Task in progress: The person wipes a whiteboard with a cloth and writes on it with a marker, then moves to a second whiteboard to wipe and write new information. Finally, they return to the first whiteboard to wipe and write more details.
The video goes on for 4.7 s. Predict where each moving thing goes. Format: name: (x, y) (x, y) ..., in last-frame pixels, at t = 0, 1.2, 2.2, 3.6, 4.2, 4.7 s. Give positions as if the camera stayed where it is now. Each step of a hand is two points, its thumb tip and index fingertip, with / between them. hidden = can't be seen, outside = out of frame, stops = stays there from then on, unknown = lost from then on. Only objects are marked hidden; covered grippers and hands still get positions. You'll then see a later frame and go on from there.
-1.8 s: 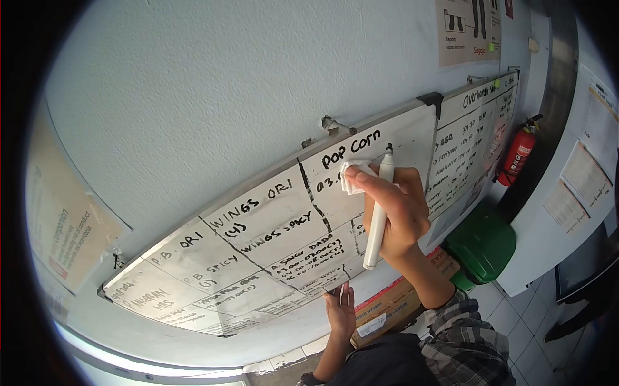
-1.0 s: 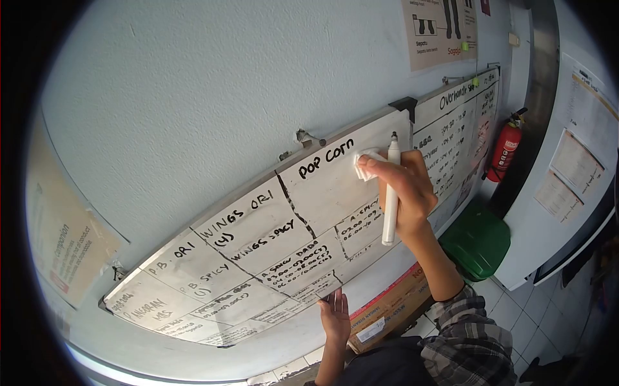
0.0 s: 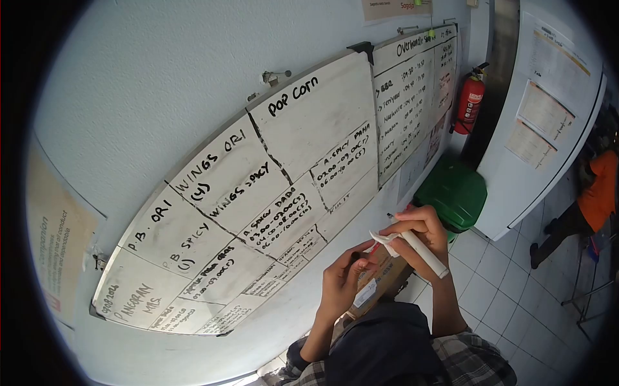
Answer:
white marker pen: (420, 248) (348, 138) (347, 146) (369, 125) (381, 112) (382, 112)
small white wiping cloth: (385, 242) (322, 274) stops
left hand: (363, 255)/(369, 246) (310, 274)/(308, 261) stops
right hand: (393, 236)/(399, 216) (295, 121)/(303, 98) (298, 121)/(306, 101) (322, 102)/(344, 77) (341, 89)/(363, 69) (342, 89)/(358, 71)

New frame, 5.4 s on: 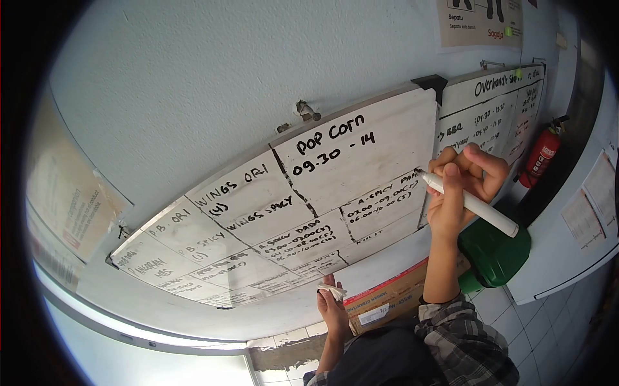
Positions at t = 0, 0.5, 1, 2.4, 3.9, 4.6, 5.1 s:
white marker pen: (470, 202) (442, 221) (464, 251) (394, 214) (412, 291) (454, 183) (430, 171)
small white wiping cloth: (333, 290) (334, 291) (375, 297) (374, 141) (370, 284) (352, 295) (352, 295)
left hand: (322, 286)/(324, 274) (323, 288)/(324, 275) (363, 286)/(369, 282) (344, 274)/(361, 272) (362, 286)/(365, 260) (344, 291)/(342, 285) (351, 291)/(349, 286)
right hand: (448, 161)/(471, 145) (413, 190)/(398, 134) (434, 198)/(433, 180) (388, 146)/(393, 145) (383, 281)/(373, 256) (429, 139)/(433, 122) (381, 128)/(405, 111)

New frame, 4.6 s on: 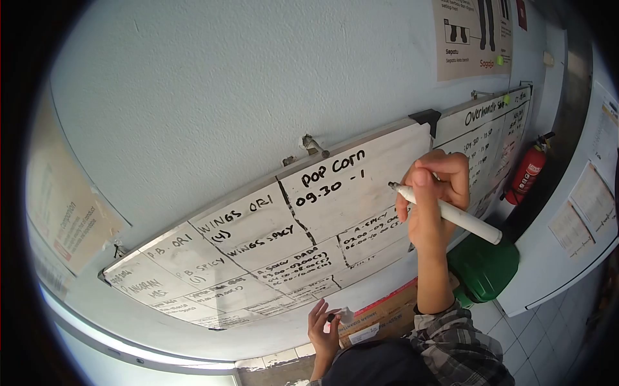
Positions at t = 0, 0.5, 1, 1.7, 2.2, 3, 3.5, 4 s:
white marker pen: (448, 211) (426, 200) (438, 199) (437, 199) (443, 191) (458, 184) stops
right hand: (426, 173)/(429, 156) (381, 160)/(404, 146) (395, 159)/(413, 150) (398, 156)/(414, 148) (406, 149)/(422, 143) (423, 143)/(443, 135) stops

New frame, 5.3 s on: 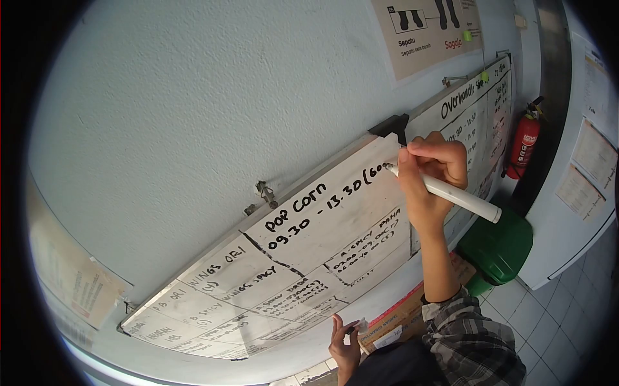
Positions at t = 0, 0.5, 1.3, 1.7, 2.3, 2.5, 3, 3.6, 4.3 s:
white marker pen: (445, 191) (449, 188) (502, 261) (511, 262) (393, 325) (393, 320) (386, 321) (388, 318) (397, 315)
small white wiping cloth: (361, 326) (360, 328) (359, 332) (342, 330) (347, 331) stops
right hand: (395, 150)/(411, 145) (402, 144)/(416, 138) (485, 226)/(491, 219) (489, 231)/(505, 218) (370, 316)/(373, 312) (369, 310)/(371, 305) (362, 311)/(367, 307) (366, 307)/(370, 304) (374, 303)/(376, 302)

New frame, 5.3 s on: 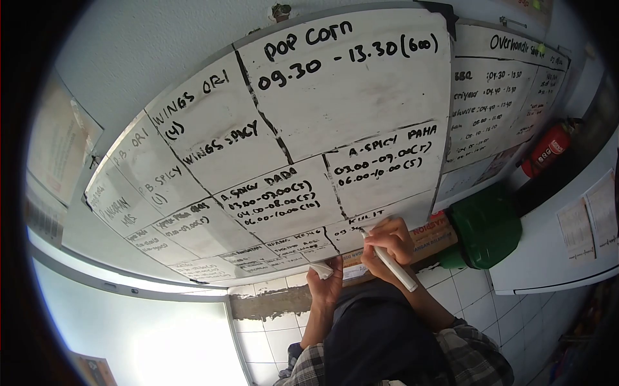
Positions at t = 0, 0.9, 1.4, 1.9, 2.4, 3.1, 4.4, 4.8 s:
white marker pen: (390, 262) (405, 253) (409, 253) (414, 251) (419, 249) (433, 246) (435, 241) (439, 238)
right hand: (366, 239)/(369, 235) (384, 233)/(393, 225) (388, 231)/(395, 225) (393, 229)/(403, 222) (397, 227)/(406, 222) (411, 221)/(422, 214) (417, 217)/(428, 211) (421, 214)/(434, 207)

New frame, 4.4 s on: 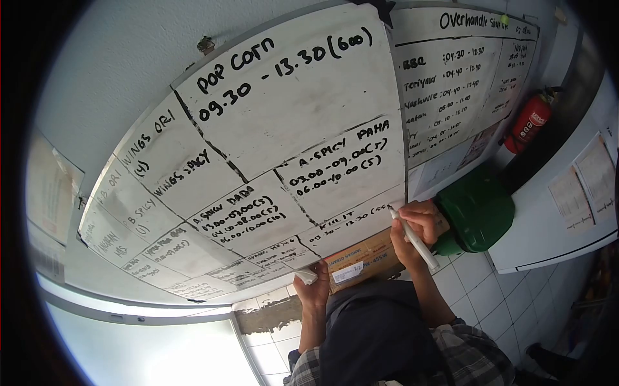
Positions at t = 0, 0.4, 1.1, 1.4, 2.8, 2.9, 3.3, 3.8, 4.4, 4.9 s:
white marker pen: (414, 239) (417, 237) (425, 253) (321, 324) (215, 292) (216, 293) (192, 302) (182, 305) (207, 301) (219, 296)
small white wiping cloth: (307, 276) (306, 276) (293, 276) (269, 299) (206, 274) (206, 273) (185, 280) (179, 283) (202, 282) (209, 276)
left hand: (297, 261)/(301, 253) (297, 261)/(300, 252) (284, 267)/(283, 259) (251, 290)/(262, 289) (183, 296)/(188, 285) stops
right hand: (393, 217)/(402, 211) (395, 214)/(407, 206) (409, 226)/(420, 217) (296, 295)/(299, 288) (211, 272)/(203, 270) (211, 273)/(203, 271) (190, 279)/(181, 277) (184, 288)/(173, 280) (207, 281)/(197, 279) (212, 275)/(207, 275)

